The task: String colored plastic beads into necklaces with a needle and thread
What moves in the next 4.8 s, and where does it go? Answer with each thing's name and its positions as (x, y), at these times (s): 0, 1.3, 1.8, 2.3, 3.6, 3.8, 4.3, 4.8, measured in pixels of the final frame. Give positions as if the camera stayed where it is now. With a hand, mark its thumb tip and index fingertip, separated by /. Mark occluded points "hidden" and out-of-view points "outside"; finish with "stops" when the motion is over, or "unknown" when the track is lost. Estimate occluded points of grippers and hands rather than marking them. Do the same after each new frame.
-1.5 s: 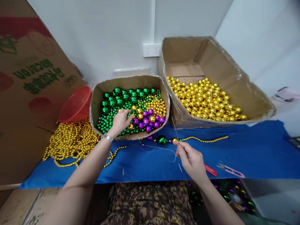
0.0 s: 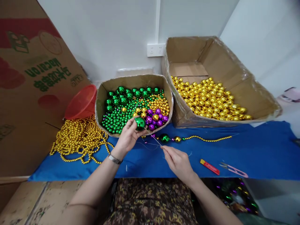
long threaded needle: (154, 138) (157, 144) (159, 147) (158, 147) (151, 138) (150, 139) (152, 138) (155, 137)
large green bead: (140, 123) (147, 136) (148, 140) (147, 139) (158, 145) (157, 146) (159, 145) (162, 144)
left hand: (136, 121)/(139, 117) (148, 142)/(143, 124) (150, 149)/(144, 127) (148, 147)/(143, 126) (136, 127)/(136, 122) (132, 127)/(133, 125) (141, 126)/(142, 125) (148, 117)/(147, 114)
right hand: (165, 150)/(159, 147) (164, 152)/(158, 148) (164, 152)/(159, 149) (164, 153)/(159, 149) (165, 152)/(161, 154) (165, 152)/(160, 152) (166, 152)/(161, 150) (169, 151)/(164, 150)

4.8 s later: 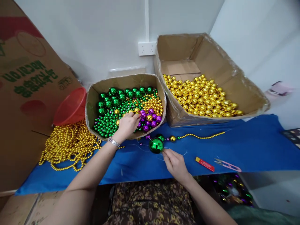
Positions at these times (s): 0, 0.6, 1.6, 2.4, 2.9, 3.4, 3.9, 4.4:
long threaded needle: (149, 139) (152, 135) (155, 135) (157, 135) (155, 135) (154, 136) (166, 152) (160, 153)
large green bead: (156, 146) (161, 144) (164, 143) (165, 144) (162, 143) (160, 143) (159, 148) (155, 149)
small gold bead: hidden hidden hidden hidden (148, 122) (147, 127) (152, 141) (147, 141)
left hand: (141, 118)/(140, 116) (151, 122)/(151, 118) (151, 119)/(151, 119) (152, 119)/(154, 119) (149, 121)/(150, 119) (146, 126)/(149, 125) (147, 139)/(149, 135) (147, 139)/(147, 139)
right hand: (164, 153)/(159, 152) (168, 152)/(163, 151) (171, 150)/(166, 150) (171, 153)/(166, 151) (170, 153)/(165, 151) (168, 153)/(163, 151) (166, 155)/(162, 156) (162, 155)/(158, 154)

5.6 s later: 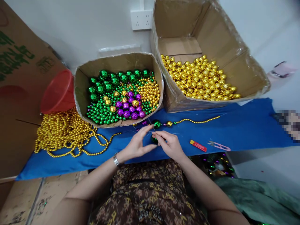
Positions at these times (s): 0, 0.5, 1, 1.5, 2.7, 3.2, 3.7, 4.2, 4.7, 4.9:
long threaded needle: (151, 125) (264, 88) outside (262, 94) (142, 129) (144, 129) (146, 133) (143, 127) (138, 128) (138, 128)
large green bead: (154, 140) hidden hidden hidden (127, 131) stops
small gold bead: (154, 136) hidden hidden hidden (134, 136) stops
medium purple bead: hidden hidden hidden hidden (126, 116) (127, 119) (134, 125) (150, 133) (146, 134) (146, 133)
left hand: (155, 144)/(154, 126) (165, 145)/(166, 144) (145, 138)/(146, 140) (140, 141)/(141, 134) (122, 114)/(125, 111) (124, 116)/(131, 113) (135, 127)/(138, 119) (113, 118)/(115, 116) (119, 113)/(122, 112) (124, 115)/(127, 115)
right hand: (157, 136)/(152, 133) (216, 126)/(208, 122) (290, 99)/(277, 96) (237, 109)/(233, 103) (155, 140)/(148, 137) (157, 139)/(151, 136) (155, 140)/(150, 137) (157, 138)/(153, 136) (153, 139)/(149, 138) (153, 139)/(149, 137)

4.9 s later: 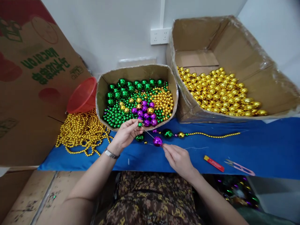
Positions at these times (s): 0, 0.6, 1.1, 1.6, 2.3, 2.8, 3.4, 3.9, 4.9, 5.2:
small green bead: (140, 124) (142, 126) (154, 135) (151, 136) (153, 134) (154, 137) (153, 138) (154, 139) (158, 139) (157, 141)
medium gold bead: hidden hidden hidden (138, 119) (146, 128) (146, 130) (145, 132) (146, 133) (153, 133) (151, 135)
left hand: (139, 122)/(141, 121) (142, 126)/(142, 122) (131, 113)/(132, 107) (135, 116)/(135, 116) (146, 130)/(144, 122) (146, 133)/(143, 125) (146, 135)/(144, 126) (146, 135)/(145, 127) (111, 108)/(109, 112) (114, 108)/(113, 109)
right hand: (165, 149)/(161, 147) (167, 149)/(162, 147) (167, 147)/(163, 145) (163, 148)/(159, 146) (165, 148)/(160, 145) (166, 148)/(161, 145) (165, 149)/(160, 146) (165, 150)/(160, 147) (166, 150)/(163, 138) (166, 151)/(163, 139)

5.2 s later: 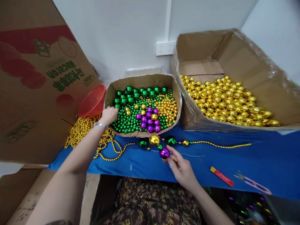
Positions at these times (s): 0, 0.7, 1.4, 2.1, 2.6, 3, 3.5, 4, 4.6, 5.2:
long threaded needle: (158, 144) (154, 143) (164, 153) (176, 136) (292, 121) outside outside (299, 135) outside outside
medium purple bead: (164, 153) (162, 152) (169, 156) (168, 150) (174, 156) (168, 155) (161, 154) (161, 154) (169, 152) (164, 150)
small green bead: (160, 148) (157, 146) (165, 153) hidden hidden hidden (180, 155) stops
medium gold bead: (154, 141) (151, 140) (162, 150) (162, 152) (165, 154) (167, 156) (182, 156) stops
small purple bead: hidden (144, 129) (159, 147) hidden hidden (172, 156) (188, 157) stops
left hand: (121, 113)/(119, 114) (142, 129)/(142, 125) (157, 147)/(157, 144) (166, 141)/(169, 131) (179, 162)/(178, 157) (164, 157)/(167, 148) (147, 148)/(150, 148) (159, 158)/(165, 146) (174, 158)/(173, 151) (172, 152)/(169, 147)
right hand: (169, 158)/(166, 146) (168, 158)/(163, 145) (172, 160)/(167, 148) (177, 148)/(170, 147) (236, 154)/(230, 140) (279, 147)/(276, 140) (286, 147)/(284, 143) (255, 145)/(251, 139) (267, 149)/(261, 143) (273, 150)/(268, 144)

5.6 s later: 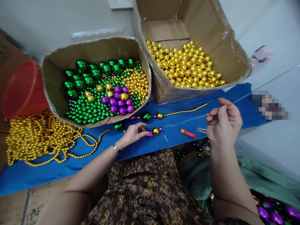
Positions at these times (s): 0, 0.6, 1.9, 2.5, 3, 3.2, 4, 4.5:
long threaded needle: (261, 86) (261, 86) (270, 90) (293, 98) (255, 80) (241, 81) (194, 101) (147, 116)
medium purple bead: (150, 134) (148, 139) (142, 128) (155, 127) (115, 135) stops
small green bead: (152, 133) (152, 133) (152, 133) (168, 128) (118, 133) stops
medium gold bead: (156, 131) (156, 131) (156, 131) (176, 129) (125, 131) stops
small purple bead: (161, 129) (161, 129) (161, 129) (181, 131) (133, 131) (135, 132) (125, 132) (125, 132)
left hand: (148, 132)/(147, 126) (151, 141)/(149, 129) (143, 130)/(143, 127) (137, 129)/(136, 132) (112, 134)/(113, 134) (130, 137)/(133, 129) (88, 84)/(83, 79) (84, 76)/(89, 77)
right hand: (223, 104)/(220, 100) (222, 105)/(218, 101) (234, 103)/(230, 98) (268, 99)/(264, 94) (213, 110)/(209, 103) (207, 112)/(201, 106) (186, 116)/(185, 108) (159, 124)/(155, 122)

